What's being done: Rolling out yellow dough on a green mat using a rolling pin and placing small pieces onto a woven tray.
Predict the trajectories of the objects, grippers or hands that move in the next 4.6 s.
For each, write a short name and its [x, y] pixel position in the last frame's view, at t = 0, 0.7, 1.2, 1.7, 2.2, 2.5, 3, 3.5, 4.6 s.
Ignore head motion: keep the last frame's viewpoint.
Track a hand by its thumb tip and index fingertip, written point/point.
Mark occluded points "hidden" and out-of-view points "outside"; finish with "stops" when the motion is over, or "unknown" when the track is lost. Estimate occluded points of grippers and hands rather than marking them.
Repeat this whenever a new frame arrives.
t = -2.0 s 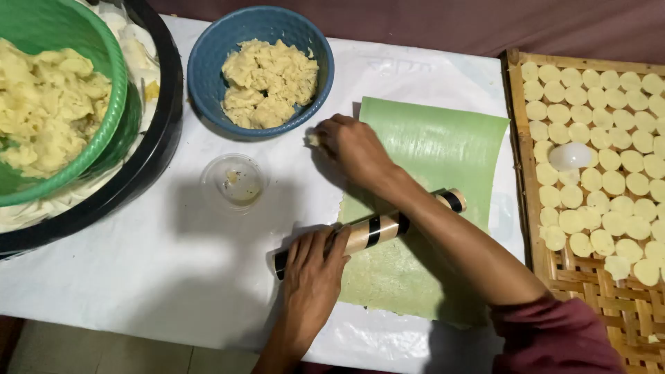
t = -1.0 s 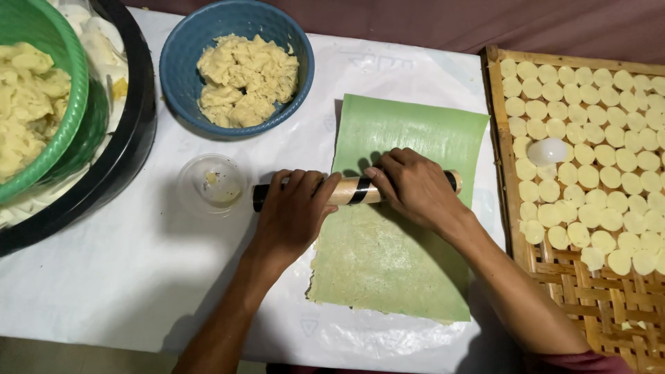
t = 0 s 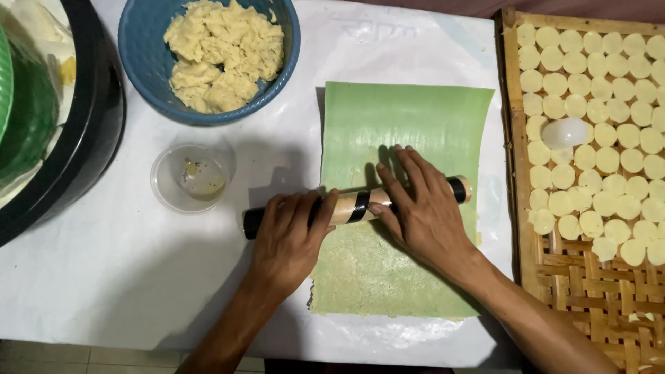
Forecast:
black-striped wooden rolling pin: [357, 207] [358, 188] [359, 217] [363, 199] [365, 217] [364, 192] [365, 171] [357, 235] [361, 187]
left hand: [336, 218]/[337, 189] [346, 188]/[329, 146] [336, 227]/[343, 201] [349, 195]/[329, 158] [338, 242]/[341, 208] [355, 190]/[334, 153] [357, 151]/[330, 102] [332, 256]/[325, 230] [336, 149]/[301, 111]
right hand: [367, 206]/[376, 168] [370, 160]/[377, 119] [369, 219]/[380, 172] [375, 174]/[381, 130] [378, 229]/[391, 184] [376, 178]/[385, 131] [361, 130]/[398, 66] [369, 207]/[377, 159] [358, 140]/[371, 95]

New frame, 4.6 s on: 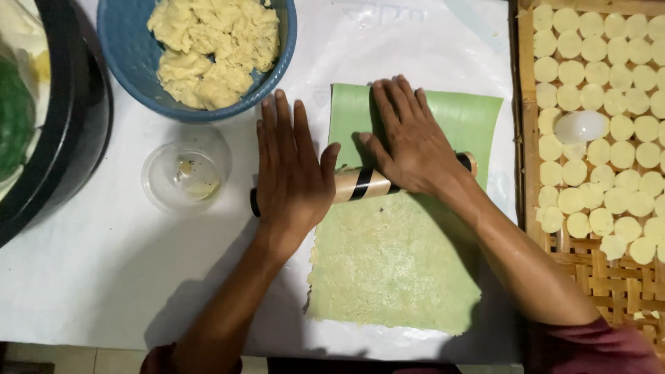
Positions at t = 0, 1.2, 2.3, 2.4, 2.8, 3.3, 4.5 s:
black-striped wooden rolling pin: [364, 184] [367, 180] [351, 166] [348, 179] [370, 223] [365, 165] [361, 147]
left hand: [336, 144]/[298, 103] [337, 155]/[323, 117] [309, 188]/[309, 149] [311, 206]/[309, 167] [337, 240]/[335, 210] [335, 128]/[314, 81] [337, 123]/[333, 97]
right hand: [360, 133]/[375, 81] [377, 148]/[379, 104] [350, 116]/[343, 111] [352, 122]/[340, 103] [383, 238]/[383, 204] [368, 130]/[382, 80] [389, 77]/[406, 52]

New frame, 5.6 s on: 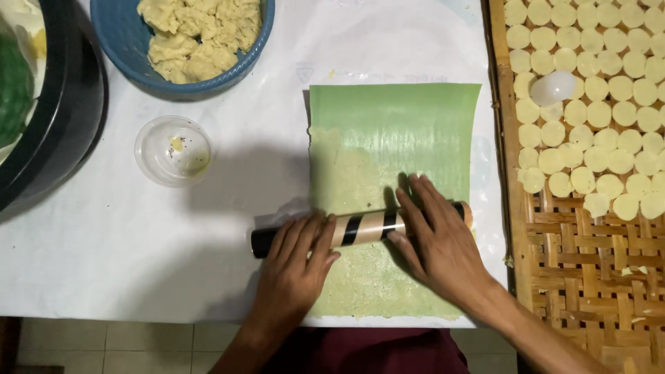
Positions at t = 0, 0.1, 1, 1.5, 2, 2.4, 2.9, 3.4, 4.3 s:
black-striped wooden rolling pin: [362, 229] [364, 243] [360, 196] [353, 177] [347, 165] [353, 167] [352, 178] [334, 165] [374, 172]
small piece of yellow dough: hidden hidden hidden hidden hidden hidden hidden [248, 5] [408, 196]
left hand: [338, 250]/[333, 218] [343, 274]/[332, 238] [364, 169]/[332, 123] [372, 175]/[353, 135] [351, 179]/[344, 151] [317, 174]/[323, 176] [328, 180]/[327, 173] [339, 183]/[329, 146] [372, 200]/[350, 160]
right hand: [391, 236]/[398, 188] [398, 254]/[403, 215] [380, 174]/[393, 124] [388, 111]/[402, 92] [335, 54]/[336, 34] [156, 39]/[142, 5] [152, 25]/[159, 25] [231, 7]/outside [422, 213]/[415, 205]

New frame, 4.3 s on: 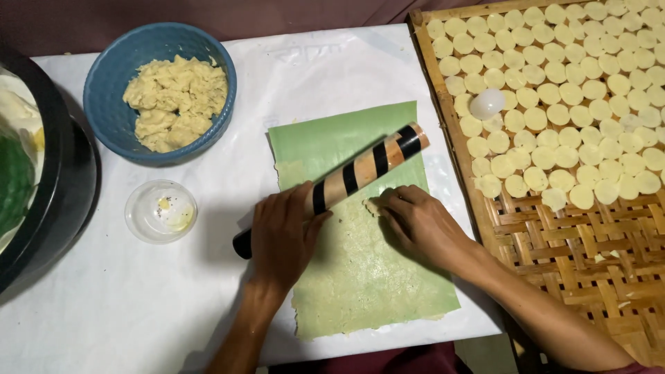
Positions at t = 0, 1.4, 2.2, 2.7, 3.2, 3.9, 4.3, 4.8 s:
black-striped wooden rolling pin: [332, 189] [345, 191] [346, 221] [348, 201] [348, 206] [349, 231] [347, 206] [332, 182]
left hand: [334, 213]/[310, 182] [338, 177]/[334, 149] [345, 231]/[348, 205] [342, 191]/[330, 157] [345, 198]/[326, 161] [361, 253]/[336, 211] [351, 189]/[328, 157] [325, 146]/[292, 111]
right hand: [385, 220]/[379, 214] [375, 151]/[374, 124] [386, 204]/[388, 167] [376, 154]/[378, 116] [375, 162]/[382, 123] [388, 222]/[399, 173] [380, 181]/[383, 142] [355, 160]/[353, 126]

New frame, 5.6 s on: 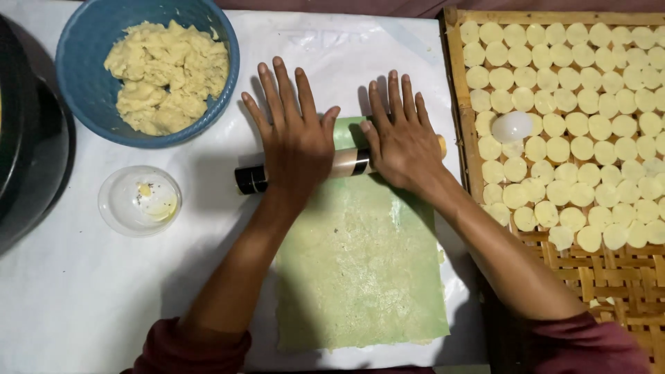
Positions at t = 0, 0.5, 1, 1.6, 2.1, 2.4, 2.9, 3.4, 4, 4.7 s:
black-striped wooden rolling pin: [341, 164] [333, 161] [337, 226] [339, 205] [334, 191] [330, 158] [325, 155] [309, 141] [319, 130] [324, 131]
left hand: [338, 105]/[298, 69] [337, 178]/[336, 144] [343, 237]/[338, 201] [353, 207]/[329, 166] [347, 182]/[325, 140] [345, 112]/[314, 69] [322, 174]/[320, 141] [301, 160]/[292, 156] [287, 151]/[282, 149] [293, 149]/[292, 142]
right hand: [361, 122]/[373, 81] [362, 119]/[372, 90] [380, 239]/[389, 198] [373, 209]/[388, 162] [363, 184]/[374, 138] [355, 112]/[369, 69] [357, 109]/[360, 108] [239, 74]/[221, 36] [124, 71]/[131, 72] [142, 72]/[149, 71]

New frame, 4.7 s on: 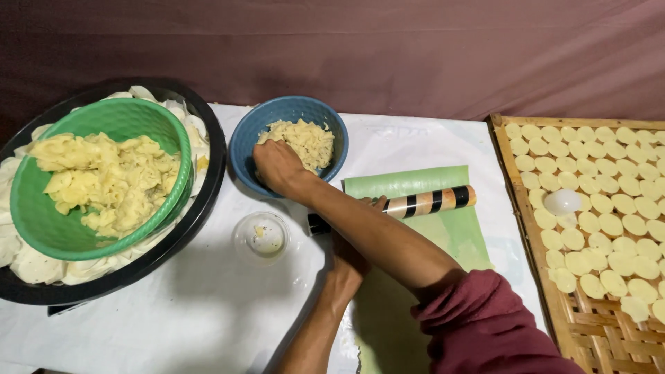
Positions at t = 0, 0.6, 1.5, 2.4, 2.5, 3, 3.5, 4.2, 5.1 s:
black-striped wooden rolling pin: [393, 209] [385, 207] [383, 207] [383, 212] [385, 218] [421, 263] [413, 264] [404, 234] [416, 264]
small piece of yellow dough: hidden [357, 149] hidden [455, 248] [455, 248] [455, 248] [455, 248] [455, 248] hidden
left hand: [367, 222]/[366, 217] [385, 222]/[378, 206] [382, 220]/[376, 196] [381, 226]/[375, 202] [381, 232]/[378, 207] [412, 275]/[432, 250] [409, 275]/[417, 252] [422, 254]/[411, 219] [428, 252]/[411, 224]
right hand: [261, 164]/[265, 164] [354, 149]/[349, 132] [464, 262]/[458, 257] [483, 189]/[484, 175] [470, 183]/[468, 161] [477, 195]/[475, 176] [456, 255]/[452, 228] [466, 176]/[469, 162] [457, 239]/[455, 214]

